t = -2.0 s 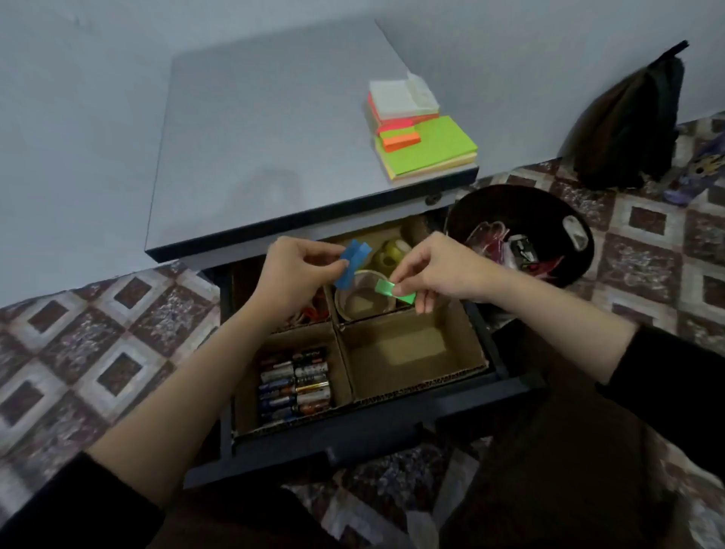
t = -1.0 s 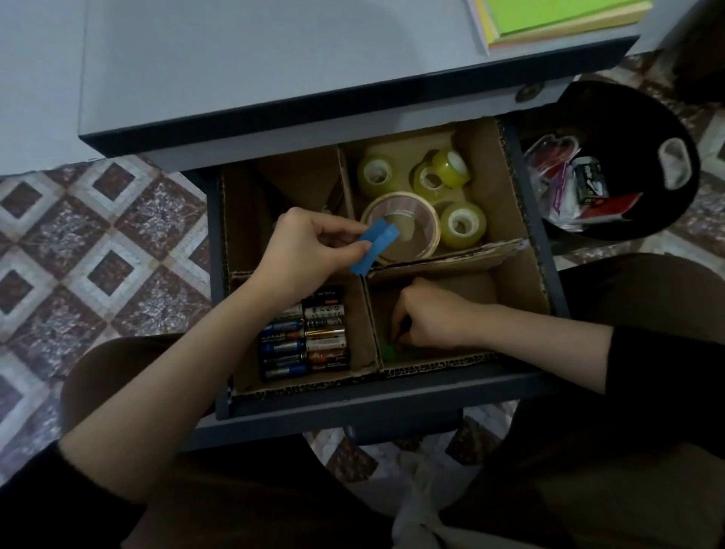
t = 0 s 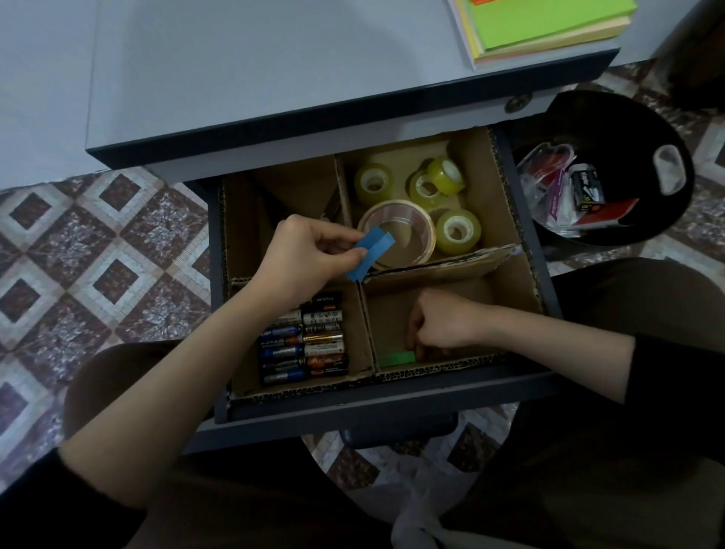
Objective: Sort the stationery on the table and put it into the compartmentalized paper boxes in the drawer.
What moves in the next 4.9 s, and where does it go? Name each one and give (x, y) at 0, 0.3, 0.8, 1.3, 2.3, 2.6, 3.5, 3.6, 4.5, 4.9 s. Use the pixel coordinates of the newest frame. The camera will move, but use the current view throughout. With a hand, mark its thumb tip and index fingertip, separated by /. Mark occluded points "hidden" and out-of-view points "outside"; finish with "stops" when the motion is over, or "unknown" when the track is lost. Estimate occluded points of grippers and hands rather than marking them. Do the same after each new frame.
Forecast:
blue sticky tabs: (370, 255) (370, 253) (380, 230) (389, 225) (391, 239) (417, 287) (410, 337) (407, 340) (403, 346) (396, 349)
left hand: (364, 246)/(369, 225) (363, 246)/(369, 223) (370, 225)/(381, 209) (375, 221)/(379, 208) (385, 237)/(387, 218) (407, 286)/(415, 272) (399, 318)/(402, 322) (400, 322)/(403, 322) (408, 324)/(431, 329) (404, 321)/(419, 337)
right hand: (415, 333)/(411, 342) (415, 335)/(410, 340) (395, 230)/(386, 229) (394, 224)/(392, 215) (403, 232)/(397, 223) (420, 237)/(410, 233) (476, 200)/(468, 160) stops

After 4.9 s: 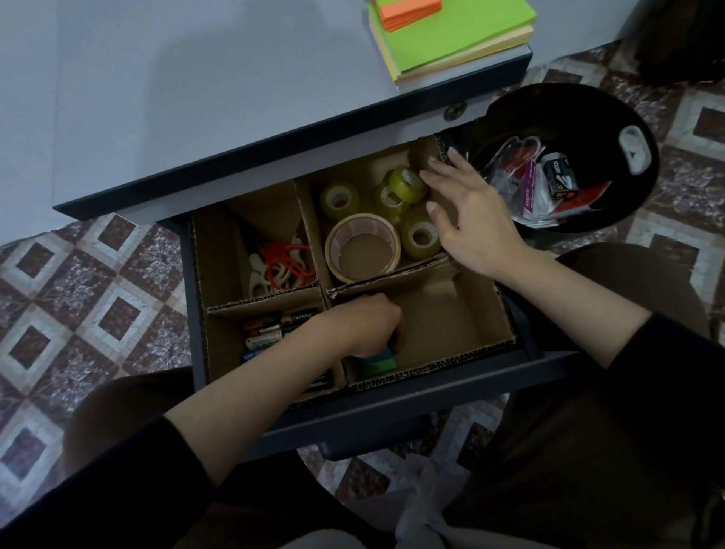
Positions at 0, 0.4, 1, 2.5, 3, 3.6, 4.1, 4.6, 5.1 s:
left hand: (381, 329)/(398, 344) (384, 332)/(401, 340) (323, 252)/(321, 220) (334, 261)/(311, 207) (319, 252)/(309, 202) (380, 73)/(383, 79) outside (414, 1)/outside (407, 5)/outside
right hand: (430, 202)/(421, 168) (431, 202)/(422, 167) (380, 257)/(373, 258) (399, 329)/(393, 341) (399, 307)/(390, 318) outside (440, 54)/outside stops

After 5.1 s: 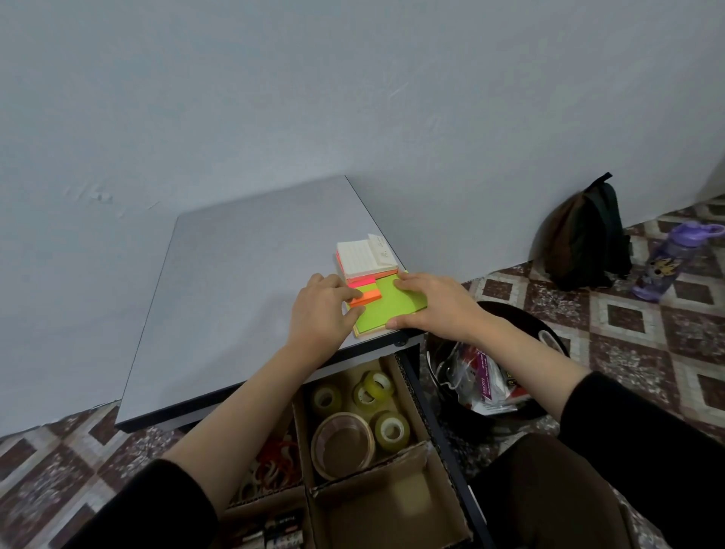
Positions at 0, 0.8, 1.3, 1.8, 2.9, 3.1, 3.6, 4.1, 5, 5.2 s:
orange sticky tabs: (366, 299) (369, 300) (379, 315) (379, 315) (381, 317) (381, 318) (376, 309) (382, 315) (351, 296) (325, 303)
left hand: (362, 297)/(360, 284) (368, 292)/(364, 281) (375, 309)/(369, 308) (375, 313)/(372, 302) (382, 320)/(374, 314) (383, 323)/(375, 317) (374, 308)/(371, 300) (383, 321)/(375, 302) (353, 302)/(347, 287) (326, 305)/(323, 297)
right hand: (382, 323)/(390, 274) (381, 323)/(390, 274) (381, 323)/(391, 275) (382, 322)/(390, 275) (382, 323)/(391, 275) (382, 324)/(392, 275) (387, 326)/(391, 275) (395, 326)/(393, 274) (383, 290)/(391, 274) (374, 276)/(368, 276)

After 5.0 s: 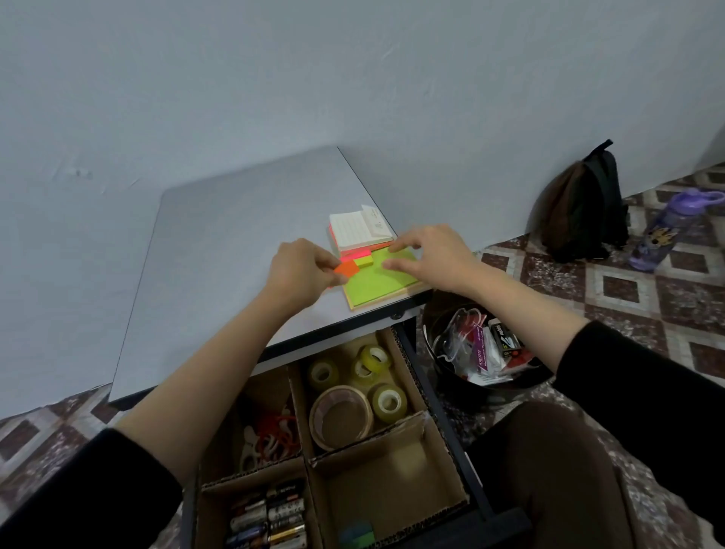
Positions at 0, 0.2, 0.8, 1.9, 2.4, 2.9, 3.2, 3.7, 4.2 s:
orange sticky tabs: (346, 269) (318, 277) (315, 296) (316, 295) (316, 295) (315, 294) (316, 295) (315, 294) (313, 307)
yellow sticky tabs: (365, 261) (365, 261) (348, 267) (353, 275) (354, 280) (359, 282) (364, 281) (362, 276) (360, 273)
left hand: (347, 275)/(340, 261) (320, 279)/(316, 271) (310, 298)/(312, 287) (310, 297)/(310, 285) (310, 297)/(309, 284) (309, 296)/(308, 284) (311, 296)/(311, 284) (310, 299)/(310, 288) (307, 302)/(310, 294)
right hand: (378, 263)/(386, 246) (368, 248)/(362, 248) (357, 261)/(355, 255) (365, 275)/(361, 268) (361, 275)/(361, 274) (365, 282)/(360, 275) (368, 283)/(362, 274) (372, 271)/(360, 265) (378, 267)/(367, 262)

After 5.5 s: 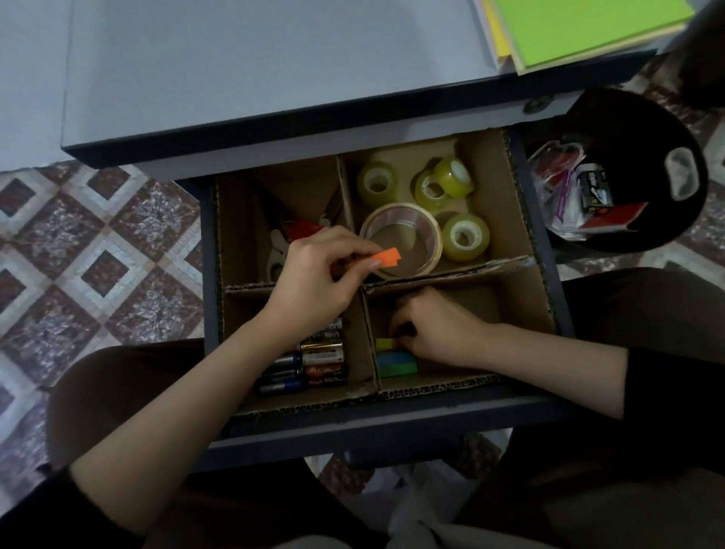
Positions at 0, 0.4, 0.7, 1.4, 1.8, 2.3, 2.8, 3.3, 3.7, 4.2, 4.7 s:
orange sticky tabs: (384, 258) (385, 257) (386, 256) (385, 256) (385, 262) (421, 327) (421, 334) (423, 336) (423, 334) hidden hidden
left hand: (377, 258)/(381, 243) (378, 255)/(382, 240) (381, 256)/(384, 239) (380, 256)/(382, 240) (377, 260)/(388, 243) (421, 324)/(420, 317) (403, 316)/(408, 314) (402, 311)/(407, 314) (403, 308)/(407, 312) (415, 315)/(429, 308) (408, 315)/(419, 312)
right hand: (394, 338)/(385, 332) (392, 342)/(386, 339) (419, 321)/(411, 324) (421, 329)/(402, 336) (422, 323)/(409, 322) (505, 211)/(498, 192) (493, 221)/(494, 179) (490, 220)/(493, 179) (488, 223)/(493, 181) (483, 226)/(491, 185) (482, 225)/(490, 188)

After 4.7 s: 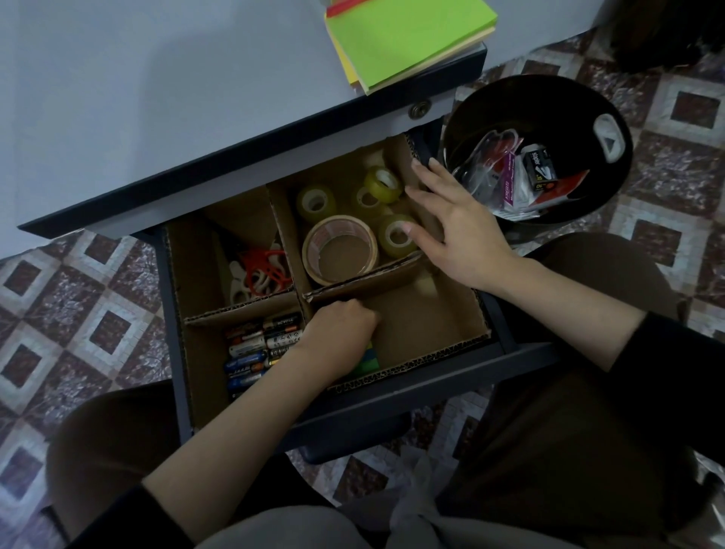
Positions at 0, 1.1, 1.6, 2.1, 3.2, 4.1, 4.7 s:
pink sticky tabs: (346, 6) (346, 6) (346, 6) outside outside (409, 13) (408, 11)
lime green sticky note pad: (410, 33) (410, 33) (410, 33) (410, 33) (390, 34) (399, 59) (398, 63)
left hand: (360, 316)/(374, 312) (328, 268)/(336, 267) (282, 34)/(285, 35) outside (316, 3)/(324, 17) (345, 7)/outside (346, 15)/(343, 29)
right hand: (402, 222)/(408, 188) (388, 187)/(393, 197) outside outside outside (420, 13)/(414, 22) (426, 13)/(418, 18)

